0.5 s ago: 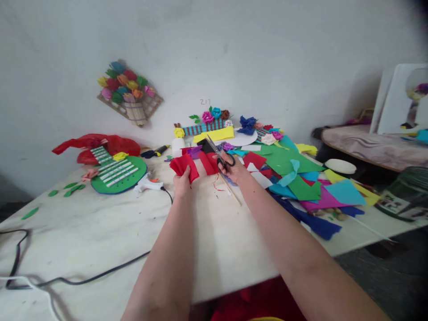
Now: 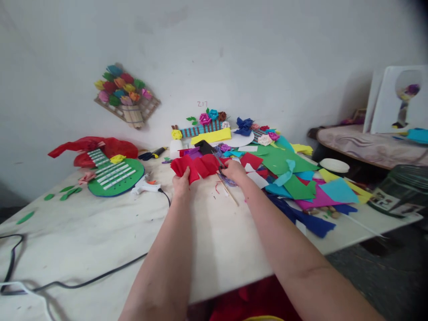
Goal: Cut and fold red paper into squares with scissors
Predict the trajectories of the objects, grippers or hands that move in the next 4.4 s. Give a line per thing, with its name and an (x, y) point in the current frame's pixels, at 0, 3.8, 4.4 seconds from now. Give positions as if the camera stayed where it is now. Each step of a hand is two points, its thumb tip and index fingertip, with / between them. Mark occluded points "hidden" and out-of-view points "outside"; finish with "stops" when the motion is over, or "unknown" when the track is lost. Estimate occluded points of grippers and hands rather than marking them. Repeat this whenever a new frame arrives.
black-handled scissors: (220, 162) (231, 175) (231, 175)
right hand: (219, 170)/(224, 170) (195, 176)/(193, 180) (198, 176)/(202, 179)

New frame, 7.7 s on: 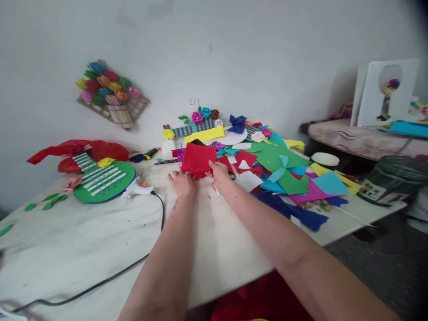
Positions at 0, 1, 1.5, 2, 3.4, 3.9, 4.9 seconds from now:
red crepe paper strip: (198, 160) (200, 162) (195, 165) (196, 170) (203, 168) (199, 168) (187, 173)
left hand: (194, 177)/(190, 177) (186, 174)/(181, 170) (187, 183)/(187, 176) (186, 175)/(185, 174) (184, 176)/(185, 170) (180, 176)/(181, 172) (173, 181)/(176, 173)
right hand: (208, 162)/(212, 166) (216, 161)/(219, 164) (207, 162)/(211, 166) (206, 166)/(210, 168) (225, 157)/(227, 163) (216, 159)/(220, 164) (196, 166)/(200, 170)

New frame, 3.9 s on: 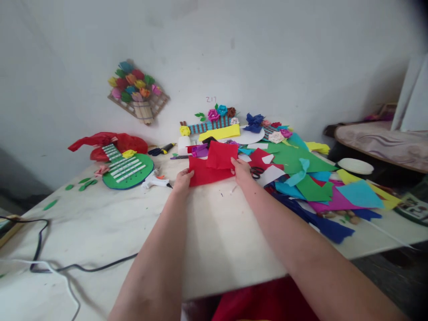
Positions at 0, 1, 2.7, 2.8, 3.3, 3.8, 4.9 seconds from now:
red crepe paper strip: (213, 165) (201, 169) (198, 172) stops
left hand: (195, 171)/(196, 168) (188, 175)/(191, 168) (180, 170)/(189, 169) (181, 167)/(189, 168) (190, 173)/(189, 169) stops
right hand: (231, 157)/(235, 163) (210, 163)/(214, 167) (205, 167)/(208, 170) (205, 167)/(209, 170) (206, 168)/(210, 171) (207, 168)/(211, 171) (206, 171)/(210, 174)

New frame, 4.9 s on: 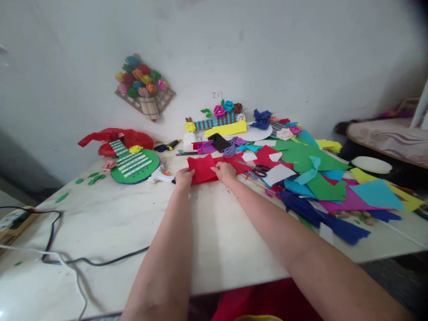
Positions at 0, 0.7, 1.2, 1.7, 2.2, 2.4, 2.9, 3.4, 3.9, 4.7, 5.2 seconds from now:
red crepe paper strip: (203, 169) (205, 168) (206, 170) (206, 171) (206, 172) (218, 166) (219, 167) stops
left hand: (194, 170)/(196, 168) (194, 170)/(195, 168) (194, 172)/(194, 168) (195, 173)/(194, 166) (195, 174)/(195, 166) (195, 174)/(195, 165) (195, 174)/(185, 160) (194, 174)/(193, 169) (194, 174)/(185, 163) (196, 173)/(191, 173) (200, 170)/(194, 172)
right hand: (212, 167)/(215, 171) (212, 166)/(215, 170) (214, 169)/(216, 169) (215, 169)/(215, 168) (214, 162)/(213, 162) (200, 173)/(200, 167) (198, 180)/(198, 171) stops

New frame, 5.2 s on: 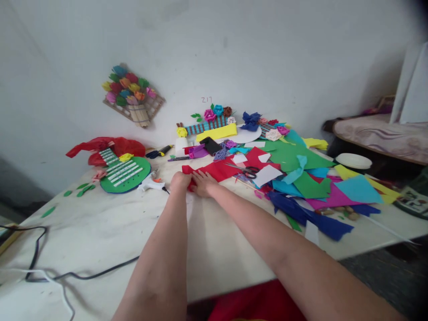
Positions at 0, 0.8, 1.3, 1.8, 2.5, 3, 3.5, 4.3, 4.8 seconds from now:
left hand: (191, 175)/(186, 178) (192, 172)/(189, 174) (193, 171)/(188, 174) (192, 171)/(188, 174) (203, 173)/(193, 177) (199, 172)/(198, 174) stops
right hand: (189, 186)/(192, 175) (194, 191)/(192, 174) (193, 186)/(193, 172) (200, 180)/(199, 171) (199, 181)/(202, 172) stops

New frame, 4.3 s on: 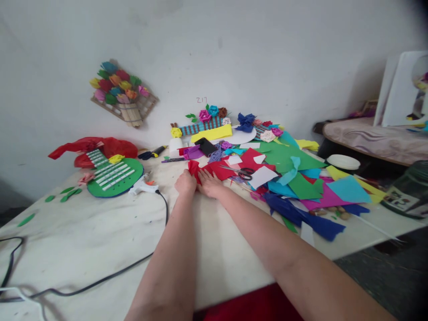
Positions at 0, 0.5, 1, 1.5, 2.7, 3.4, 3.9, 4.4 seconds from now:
red crepe paper strip: (214, 169) (215, 169) (215, 169) (208, 173) (205, 168) stops
black-handled scissors: (240, 172) (240, 172) (240, 172) (240, 172) hidden hidden (239, 172) (239, 161)
left hand: (192, 175)/(190, 175) (195, 174)/(191, 176) (194, 175)/(190, 176) (192, 174)/(189, 175) (186, 174)/(183, 177) (187, 171)/(184, 174) stops
right hand: (196, 183)/(199, 173) (196, 184)/(198, 173) (195, 184)/(199, 172) (224, 163)/(225, 153) (230, 156)/(228, 158) unknown

